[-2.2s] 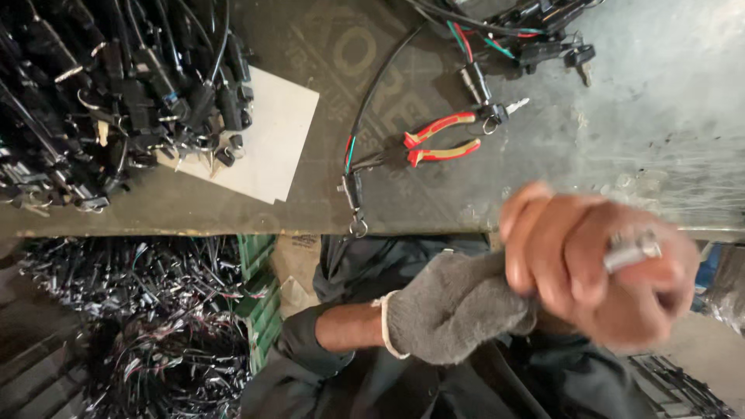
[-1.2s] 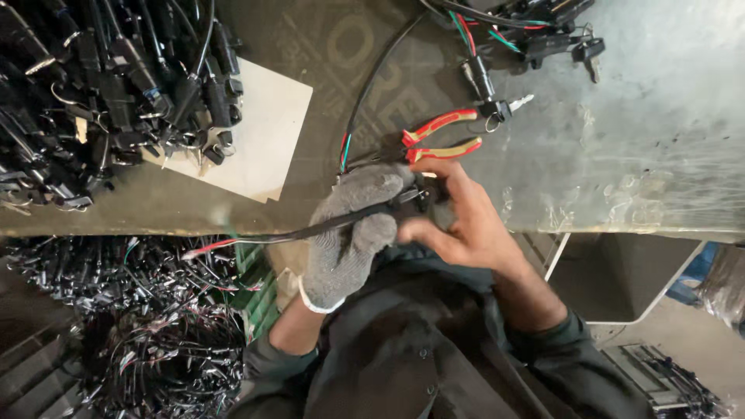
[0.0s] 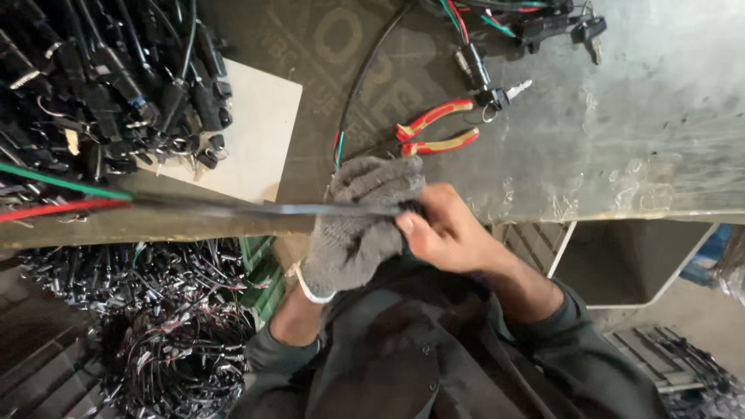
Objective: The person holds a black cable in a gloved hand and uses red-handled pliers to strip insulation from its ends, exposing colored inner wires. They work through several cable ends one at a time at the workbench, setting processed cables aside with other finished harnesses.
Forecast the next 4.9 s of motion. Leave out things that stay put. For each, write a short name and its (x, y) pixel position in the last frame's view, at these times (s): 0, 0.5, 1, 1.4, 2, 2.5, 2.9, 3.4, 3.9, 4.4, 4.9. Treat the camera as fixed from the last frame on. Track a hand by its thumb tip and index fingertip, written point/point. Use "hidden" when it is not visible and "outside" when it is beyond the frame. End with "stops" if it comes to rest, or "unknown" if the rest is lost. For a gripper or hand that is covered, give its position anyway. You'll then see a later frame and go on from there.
red and yellow long-nose pliers: (412, 139) (412, 139) (411, 141) (499, 174) (418, 202) (421, 209) (414, 213) (432, 212) (458, 129) (482, 114) (482, 114)
black cable with key switch: (343, 211) (328, 222) (320, 158) (401, 154) (418, 183) (418, 174) (421, 157) (439, 189) (114, 109) hidden hidden
black cable with key switch: (348, 105) (348, 105) (348, 105) (348, 105) (348, 105) (348, 105) (348, 105) (348, 105) (348, 105) (390, 154) (387, 161)
left hand: (399, 228)/(410, 183) (395, 241)/(401, 227) (337, 198)/(344, 164) (362, 213)/(387, 190) (391, 245)/(374, 167) (396, 230)/(360, 190) (371, 213)/(358, 181) (411, 263)/(404, 191) (235, 161)/(162, 130) (398, 216)/(374, 193) (410, 243)/(401, 219)
right hand: (401, 214)/(391, 210) (402, 245)/(372, 222) (392, 202)/(412, 127) (444, 187)/(436, 167) (390, 197)/(411, 174) (406, 210)/(426, 188) (397, 225)/(416, 198) (374, 206)/(411, 186) (430, 157)/(462, 108) (401, 169)/(390, 145) (381, 197)/(374, 219)

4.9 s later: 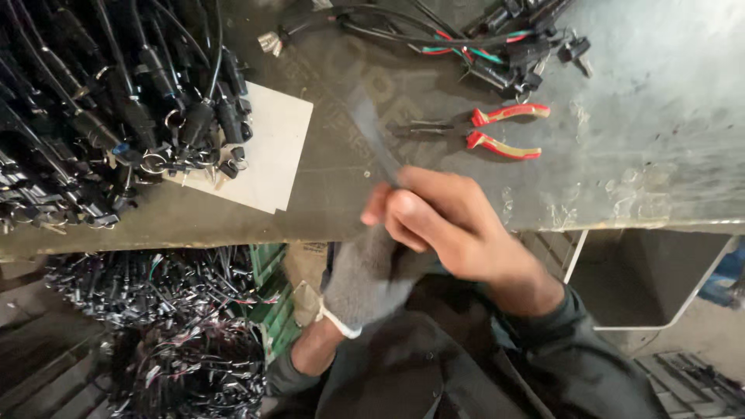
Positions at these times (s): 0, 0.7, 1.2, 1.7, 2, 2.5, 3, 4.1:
black cable with key switch: (390, 172) (282, 228) (502, 276) (340, 189) (326, 218) (325, 216) (341, 203) (384, 148)
left hand: (415, 255)/(406, 231) (356, 243)/(355, 232) (467, 286)/(473, 283) (375, 199)/(371, 178) (387, 227)/(371, 205) (400, 217)/(383, 204) (391, 226)/(382, 192) (402, 208)/(404, 178)
right hand: (384, 205)/(378, 227) (390, 245)/(404, 220) (695, 192)/(610, 239) (401, 216)/(387, 187) (409, 224)/(398, 182) (412, 219)/(406, 185) (414, 219)/(408, 191) (409, 209)/(415, 179)

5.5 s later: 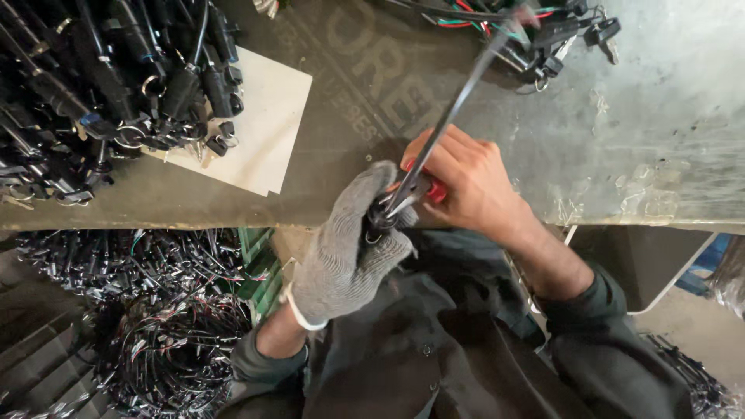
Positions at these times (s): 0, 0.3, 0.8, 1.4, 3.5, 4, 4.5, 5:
red and yellow long-nose pliers: (424, 190) (423, 200) (432, 207) (430, 211) (444, 130) stops
black cable with key switch: (424, 157) (419, 164) (432, 155) (464, 203) hidden hidden hidden hidden
small bunch of key switch cables: (530, 26) (530, 26) (530, 26) (530, 26) outside outside outside outside
large pile of key switch cables: (114, 86) (114, 86) (114, 86) (114, 86) (114, 86) (114, 86) (114, 86) (46, 103)
left hand: (402, 242)/(375, 169) (409, 236)/(368, 177) (378, 213)/(373, 186) (402, 266)/(406, 200) (394, 169)/(380, 146) (394, 170)/(383, 141) (374, 156)/(369, 115) (165, 47)/(134, 4)
right hand: (405, 192)/(417, 168) (410, 203)/(422, 177) (432, 213)/(440, 192) (378, 197)/(415, 185) (435, 26)/outside unknown

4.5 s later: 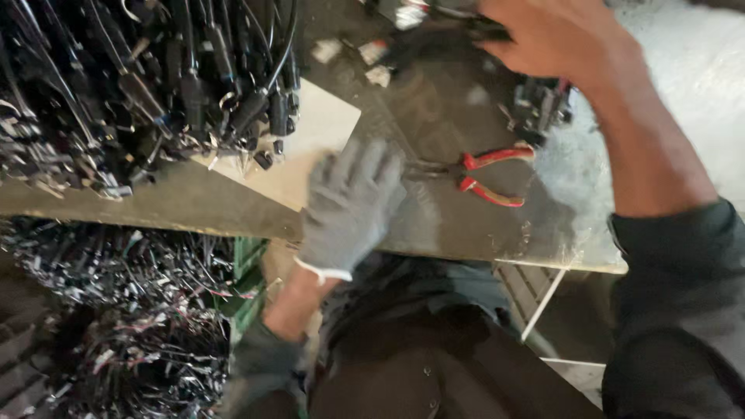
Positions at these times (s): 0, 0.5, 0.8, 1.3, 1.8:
small bunch of key switch cables: (495, 41) (515, 69) (526, 75) stops
black cable with key switch: hidden hidden (620, 59) (542, 162) (383, 251)
large pile of key switch cables: (145, 91) (105, 102) (134, 94) stops
left hand: (391, 188)/(393, 151) (215, 67)/(196, 27) (268, 113)/(238, 63) (436, 215)/(436, 194) (309, 244)/(342, 232)
right hand: (463, 46)/(479, 13) (515, 89)/(527, 69) (583, 58)/(584, 80) (574, 173)/(519, 176) (379, 262)/(377, 241)

